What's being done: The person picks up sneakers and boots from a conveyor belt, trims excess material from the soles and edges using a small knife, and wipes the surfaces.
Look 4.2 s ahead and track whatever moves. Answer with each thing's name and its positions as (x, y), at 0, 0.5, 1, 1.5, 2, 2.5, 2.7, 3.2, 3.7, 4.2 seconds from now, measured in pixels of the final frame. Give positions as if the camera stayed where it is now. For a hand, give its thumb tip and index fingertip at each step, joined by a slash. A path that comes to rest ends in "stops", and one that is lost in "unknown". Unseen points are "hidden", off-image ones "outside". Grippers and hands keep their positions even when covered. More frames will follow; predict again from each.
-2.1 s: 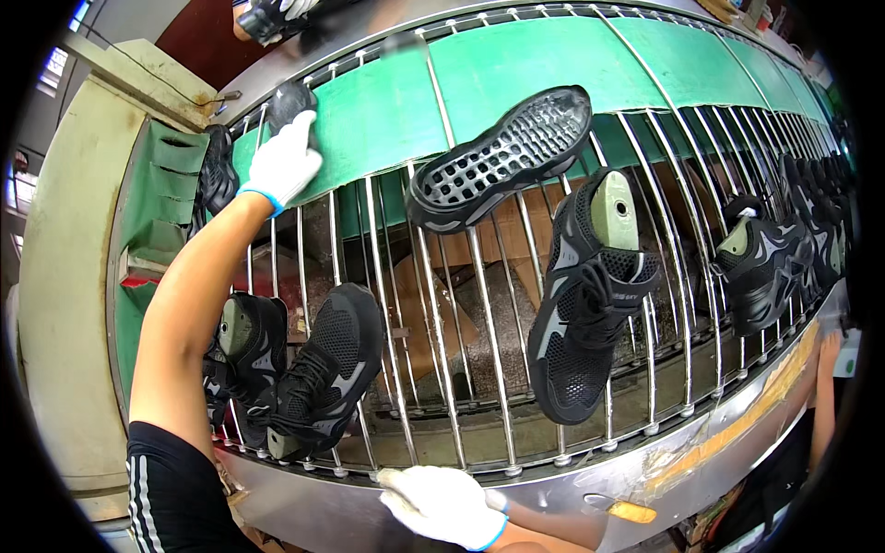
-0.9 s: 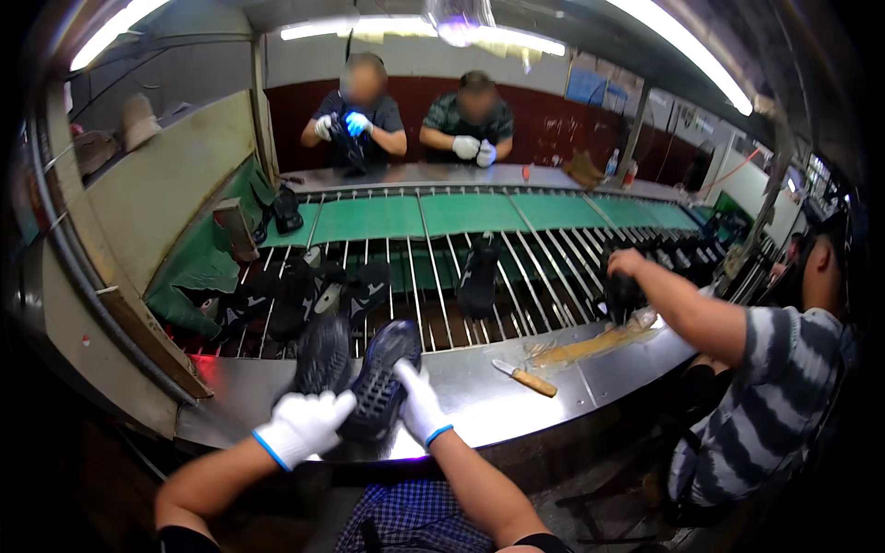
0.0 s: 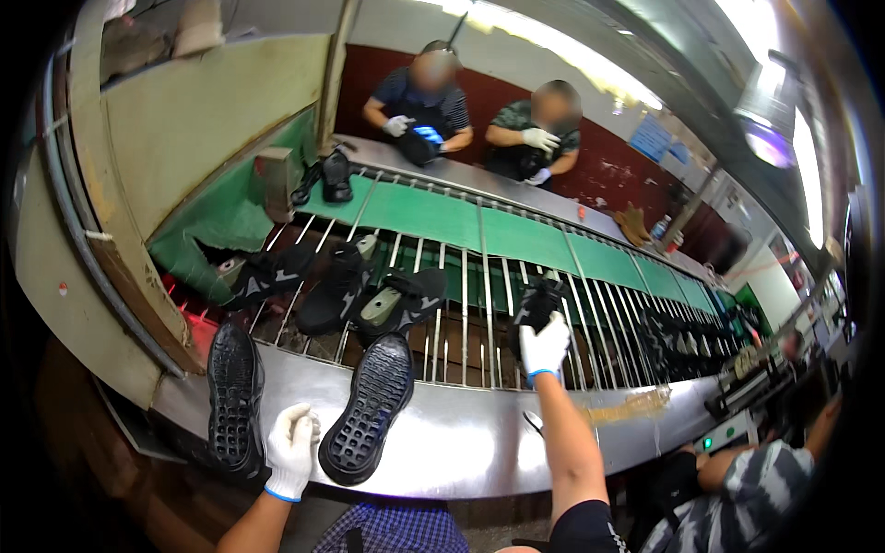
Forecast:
black rubber sole: (368, 406) (368, 406) (341, 418) (353, 430) (351, 455) (407, 513) (425, 525) (441, 542) (441, 550) hidden
black sneaker upper on a last: (538, 312) (540, 322) (465, 372) (433, 527) (428, 525) (458, 534) outside outside outside outside
left hand: (309, 424)/(308, 410) (321, 441)/(319, 428) (335, 458)/(340, 433) (353, 380)/(333, 347) (344, 377)/(360, 371) (414, 480)/(431, 454) (427, 520)/(449, 497) (420, 526)/(448, 513) (415, 530)/(440, 521) (434, 526)/(460, 519)
right hand: (530, 325)/(555, 312) (558, 297)/(578, 309) (510, 321)/(496, 332) outside/(406, 536) (465, 525)/(456, 514) (491, 526)/(436, 521) (473, 544)/(430, 536) outside/(429, 537) outside/(433, 534) (472, 549)/(435, 536)

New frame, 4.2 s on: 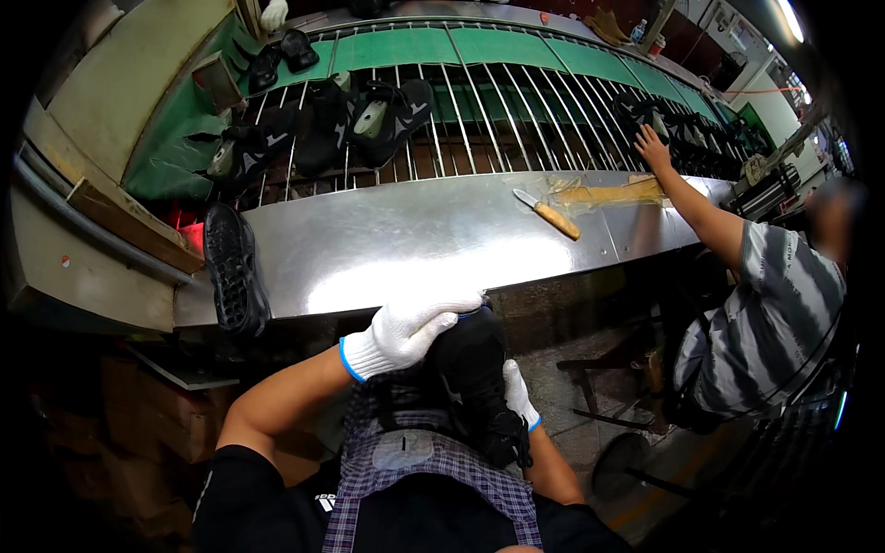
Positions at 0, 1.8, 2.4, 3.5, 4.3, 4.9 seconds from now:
black rubber sole: hidden (480, 360) hidden (437, 339) (463, 364) (452, 345)
black sneaker upper on a last: (478, 382) (507, 369) (481, 342) (392, 372) (402, 353) (403, 363)
left hand: (445, 317)/(470, 302) (467, 366)/(475, 309) (450, 246)/(468, 226) (386, 321)/(391, 267) (404, 315)/(404, 268) (401, 289)/(405, 265)
right hand: (507, 356)/(469, 351) (540, 345)/(487, 344) (515, 324)/(463, 329) (425, 432)/(432, 365) (415, 285)/(405, 256) (453, 369)/(455, 293)

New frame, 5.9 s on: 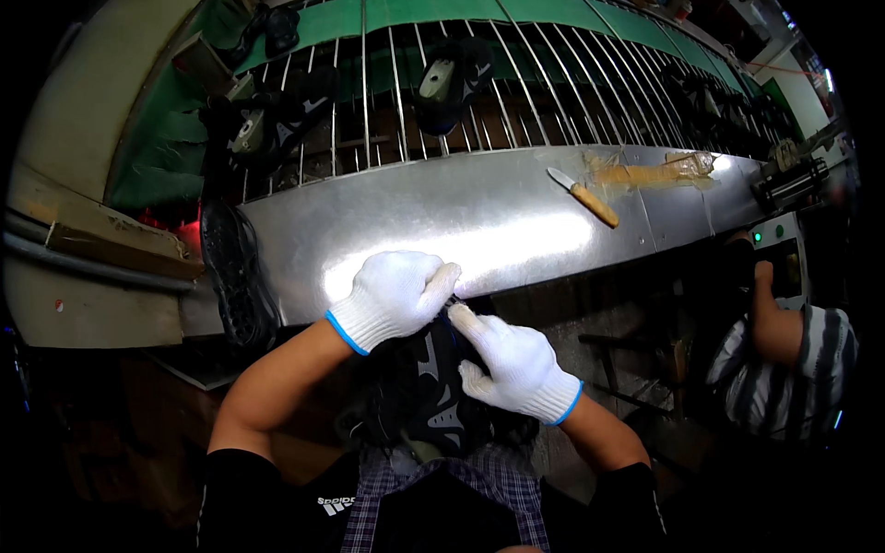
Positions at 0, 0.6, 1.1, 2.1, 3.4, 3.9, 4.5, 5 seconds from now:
black rubber sole: (501, 415) (466, 341) (439, 367) (506, 373) (454, 390) (456, 336) (461, 330) (506, 364)
black sneaker upper on a last: (426, 391) (423, 370) (428, 400) (446, 370) (467, 332) (475, 342) (478, 349) (482, 330)
left hand: (456, 268)/(435, 289) (373, 242)/(402, 247) (390, 296)/(403, 253) (455, 394)/(443, 315) (476, 419)/(459, 366) (482, 407)/(458, 355) (496, 397)/(456, 347) (429, 363)/(416, 321)
right hand: (471, 365)/(457, 311) (472, 370)/(467, 321) (412, 382)/(436, 269) (465, 349)/(470, 302) (476, 431)/(492, 364) (481, 418)/(494, 345) (501, 410)/(500, 363) (491, 415)/(486, 375)

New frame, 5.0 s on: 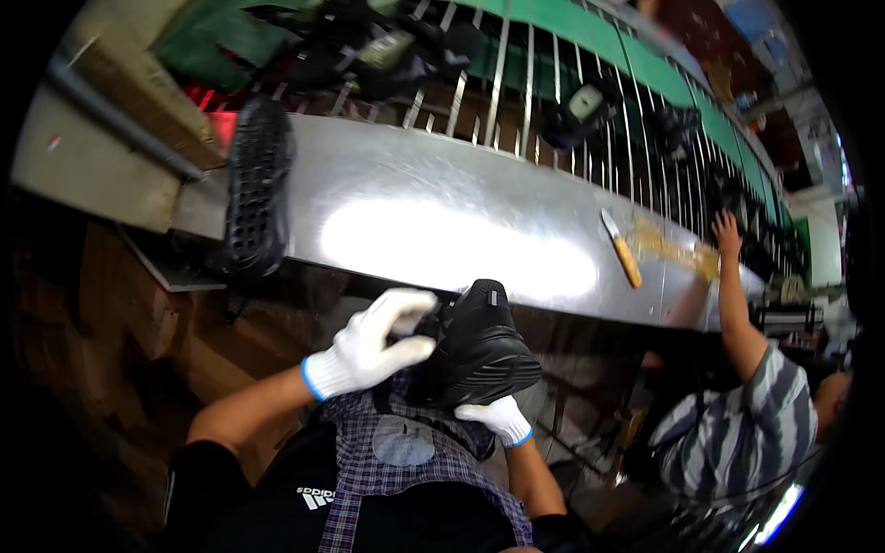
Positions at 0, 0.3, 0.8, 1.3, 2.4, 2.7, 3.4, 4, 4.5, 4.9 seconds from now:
black rubber sole: (491, 371) (527, 251) (501, 199) (512, 187) (512, 182) (493, 180) (516, 121) (529, 222) (522, 219) (515, 219)
black sneaker upper on a last: (470, 329) (470, 237) (485, 246) (489, 237) (486, 225) (461, 232) (446, 174) (505, 265) (489, 261) (476, 259)
small knife with wooden handle: (621, 249) (621, 249) (646, 252) (549, 216) (433, 264) (506, 212) (507, 203) (590, 265) (534, 268) (544, 265)
left hand: (427, 347)/(427, 300) (433, 146)/(451, 150) (441, 291)/(424, 250) (462, 276)/(426, 168) (443, 250)/(421, 164) (441, 258)/(405, 160) (450, 224)/(413, 115) (481, 271)/(483, 179) (504, 269)/(512, 202) (500, 224)/(501, 200)
right hand: (454, 414)/(460, 373) (548, 273)/(540, 255) (647, 276)/(655, 261) (538, 214)/(566, 225) (427, 279)/(455, 280) (496, 239)/(527, 193) (481, 194)/(483, 172) (577, 260)/(579, 258) (519, 284)/(545, 280) (530, 276)/(548, 277)

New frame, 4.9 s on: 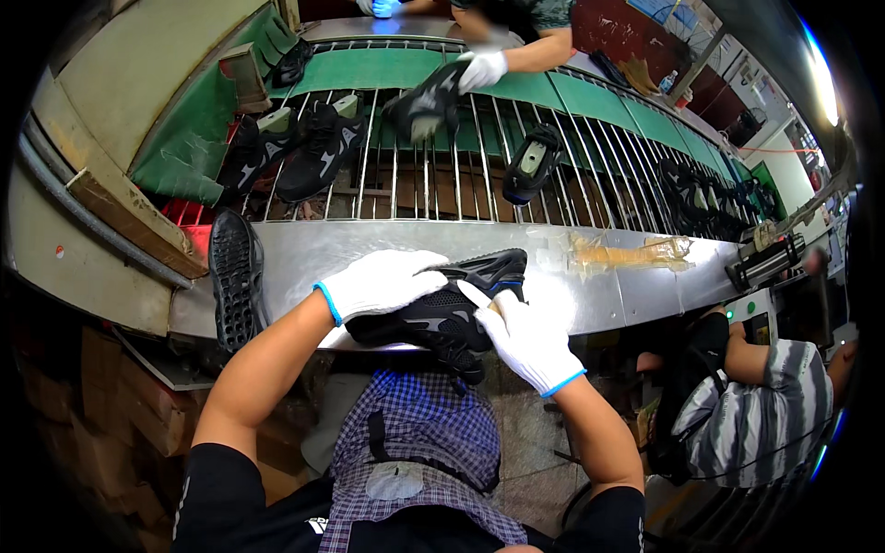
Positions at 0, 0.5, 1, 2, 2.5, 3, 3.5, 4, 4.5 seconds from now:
black rubber sole: (456, 274) (460, 268) (447, 272) (439, 269) (403, 269) (404, 266) (414, 275) (431, 259) (511, 253)
black sneaker upper on a last: (431, 317) (457, 317) (456, 322) (453, 321) (432, 321) (437, 328) (420, 330) (396, 313) (456, 298)
small knife with wooden handle: (488, 306) (527, 312) (505, 306) (505, 304) (499, 303) (503, 311) (549, 300) (560, 311) (560, 311)
left hand: (440, 281)/(441, 262) (467, 299)/(460, 251) (457, 320)/(464, 274) (454, 315)/(468, 280) (488, 320)/(496, 242) (481, 329)/(507, 281) (445, 425)/(463, 403) (416, 371)/(437, 335) (466, 372)/(455, 288)
right hand: (479, 318)/(498, 316) (514, 325)/(534, 319) (496, 318)/(514, 307) (497, 312)/(516, 305) (494, 308)/(503, 310) (499, 317)/(498, 322) (550, 297)/(566, 279) (493, 317)/(489, 298) (520, 311)/(548, 257)

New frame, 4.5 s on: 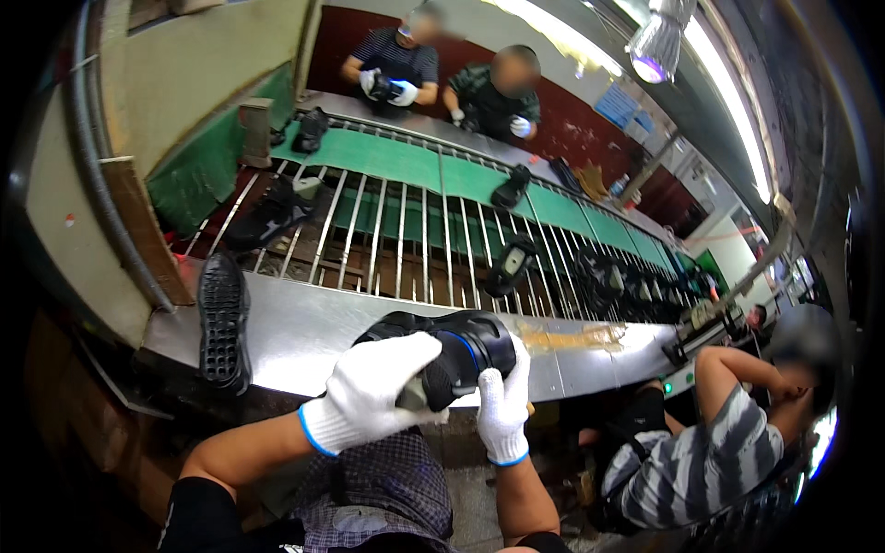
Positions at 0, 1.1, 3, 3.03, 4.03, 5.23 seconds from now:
black rubber sole: (463, 336) (482, 249) stops
black rubber sole: (223, 322) (223, 322) (223, 322) (223, 322) (338, 393) (437, 436)
black sneaker upper on a last: (429, 361) (469, 249) stops
black sneaker upper on a last: (510, 265) (510, 265) (419, 453) (424, 451) (438, 446) (445, 481)
left hand: (440, 416)/(438, 347) (343, 363)/(339, 345) (424, 419)/(414, 374) (426, 420)/(416, 375) (346, 336)/(356, 316) (420, 428)/(440, 417)
right hand: (483, 370)/(504, 332) (479, 291)/(480, 289) (437, 493)/(437, 474) (441, 483)/(439, 466) (473, 435)/(446, 420) (458, 461)/(416, 453)

